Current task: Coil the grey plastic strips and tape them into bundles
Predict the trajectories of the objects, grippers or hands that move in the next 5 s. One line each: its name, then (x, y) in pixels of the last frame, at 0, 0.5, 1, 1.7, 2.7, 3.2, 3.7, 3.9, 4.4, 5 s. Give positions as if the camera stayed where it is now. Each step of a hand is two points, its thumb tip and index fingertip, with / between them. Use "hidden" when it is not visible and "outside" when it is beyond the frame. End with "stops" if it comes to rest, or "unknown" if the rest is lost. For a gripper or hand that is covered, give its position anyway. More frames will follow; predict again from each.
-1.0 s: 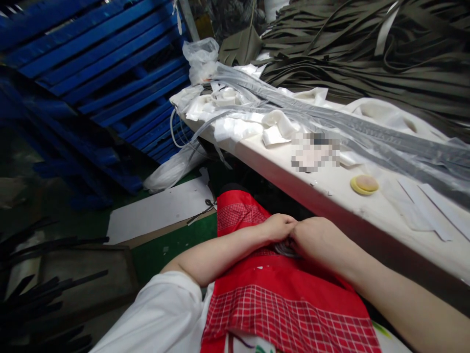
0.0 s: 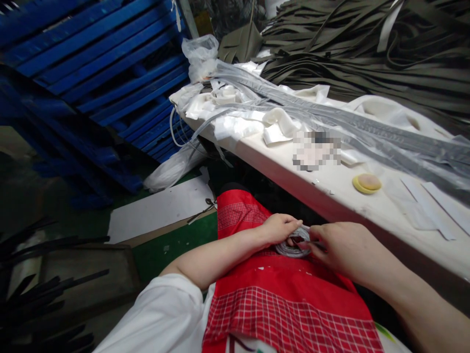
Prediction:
grey plastic-sleeved strip: (295, 243) (290, 248) (305, 252) (307, 248) (311, 232) (322, 229) (335, 226) (345, 222) (328, 214) (328, 208)
white paper band: (305, 245) (300, 226) (307, 239) (311, 232) (319, 227) (326, 227) (334, 227) (346, 225) (330, 215) (328, 209)
left hand: (303, 222)/(304, 232) (303, 222)/(305, 230) (313, 239)/(310, 242) (312, 235)/(309, 240) (327, 222)/(319, 223) unknown
right hand: (310, 243)/(317, 247) (302, 237)/(305, 239) (312, 223)/(313, 233) (318, 232)/(311, 239) (328, 245)/(314, 222) outside outside outside (334, 223)/(332, 239) (326, 213)/(316, 222)

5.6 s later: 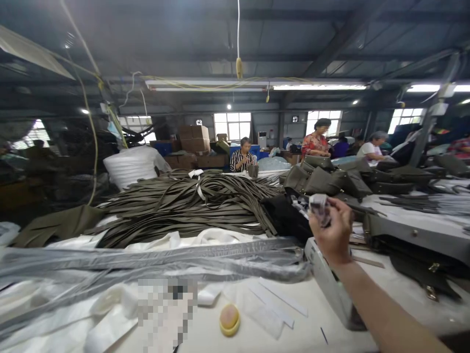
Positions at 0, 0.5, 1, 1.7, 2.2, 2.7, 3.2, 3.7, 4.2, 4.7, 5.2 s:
grey plastic-sleeved strip: (319, 209) hidden hidden (226, 264) (157, 329) hidden outside outside hidden hidden hidden
right hand: (307, 216)/(313, 214) (262, 236)/(262, 236) (256, 266)/(257, 271) (255, 274)/(254, 272) unknown

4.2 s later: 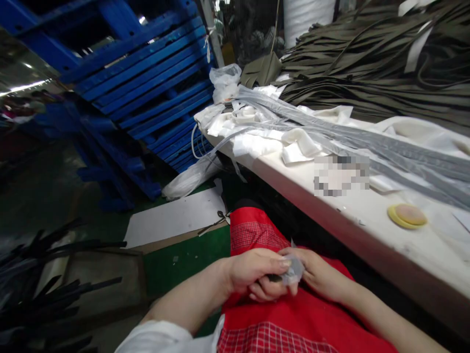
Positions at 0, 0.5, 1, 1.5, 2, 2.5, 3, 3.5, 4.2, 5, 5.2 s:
grey plastic-sleeved strip: (292, 270) (290, 255) (289, 273) (281, 256) (285, 261) (280, 225) (297, 192) (296, 205) (291, 202) (275, 161) (253, 125)
left hand: (291, 265)/(294, 293) (283, 250)/(292, 276) (287, 264)/(272, 281) (275, 238)/(279, 247) (291, 250)/(288, 270) (264, 203)/(279, 197) (287, 217)/(283, 235) (279, 210)/(276, 209) (285, 206)/(270, 203) (242, 118)/(276, 162) (203, 79)/(264, 89)
right hand: (292, 267)/(278, 263) (300, 254)/(284, 245) (296, 271)/(297, 280) (291, 257)/(286, 260) (288, 254)/(287, 262) (278, 257)/(273, 253) (316, 186)/(313, 183) (314, 219)/(304, 229) (319, 218)/(308, 222) (306, 195)/(297, 176) (292, 207)/(280, 195)

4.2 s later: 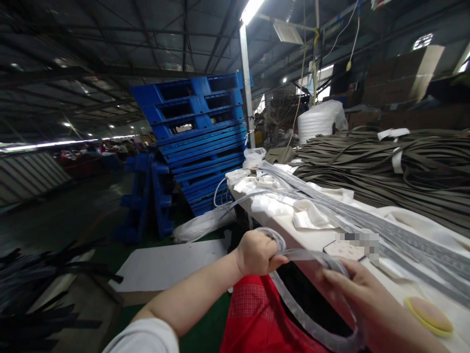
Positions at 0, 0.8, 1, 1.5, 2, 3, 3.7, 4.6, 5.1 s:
grey plastic-sleeved strip: (294, 254) (283, 219) (272, 197) (295, 244) (265, 212) (305, 259) (339, 330) outside outside
white paper band: hidden hidden hidden hidden hidden hidden outside outside (395, 336)
left hand: (288, 253)/(278, 254) (266, 193)/(282, 219) (252, 176)/(278, 187) (296, 234)/(287, 262) (253, 193)/(266, 202) (289, 232)/(308, 249) (338, 300)/(345, 305) (351, 339)/outside (345, 337)/outside
right hand: (314, 271)/(309, 278) (306, 251)/(301, 236) (295, 259)/(287, 250) (325, 253)/(319, 259) (301, 266)/(296, 268) (310, 274)/(304, 283) (345, 334)/(343, 346) outside outside/(423, 347)

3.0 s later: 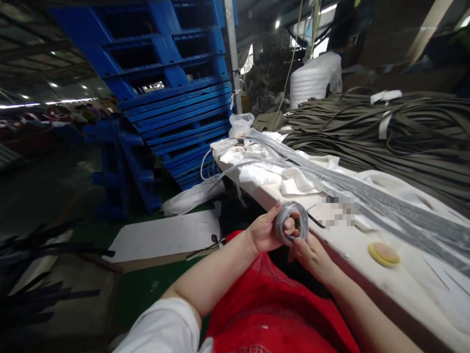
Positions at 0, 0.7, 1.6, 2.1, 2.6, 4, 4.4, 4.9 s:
grey plastic-sleeved strip: (292, 224) (316, 276) (311, 301) (313, 305) (311, 307) (309, 309) (317, 317) (315, 310)
white paper band: hidden (459, 289) (449, 278) (364, 277) hidden hidden (320, 288) (322, 282)
left hand: (277, 200)/(295, 215) (318, 254)/(323, 257) (325, 281)/(323, 294) (320, 279)/(325, 296) (315, 277)/(323, 294) (317, 280)/(323, 294) (326, 300)/(324, 309) (318, 287)/(320, 296)
right hand: (296, 236)/(289, 243) (321, 278)/(318, 286) (466, 296)/(462, 299) (393, 302)/(382, 281) unknown

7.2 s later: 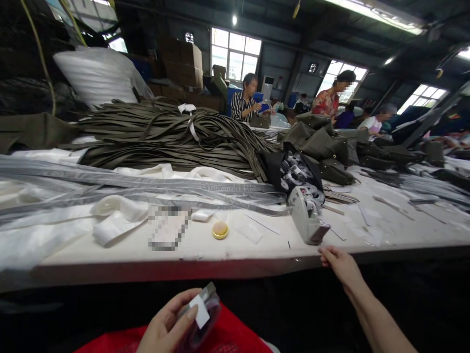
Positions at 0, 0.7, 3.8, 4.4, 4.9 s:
grey plastic-sleeved strip: (202, 316) (183, 312) hidden hidden hidden
white paper band: (199, 311) (186, 311) hidden hidden hidden
grey plastic-sleeved strip: hidden hidden hidden (204, 193) (138, 246)
left hand: (201, 298)/(202, 289) (186, 312)/(187, 298) (167, 292)/(173, 285) (144, 336)/(151, 321) outside/(64, 298)
right hand: (317, 244)/(319, 251) (191, 322)/(203, 337) (279, 150)/(281, 147) (228, 197)/(229, 197) unknown

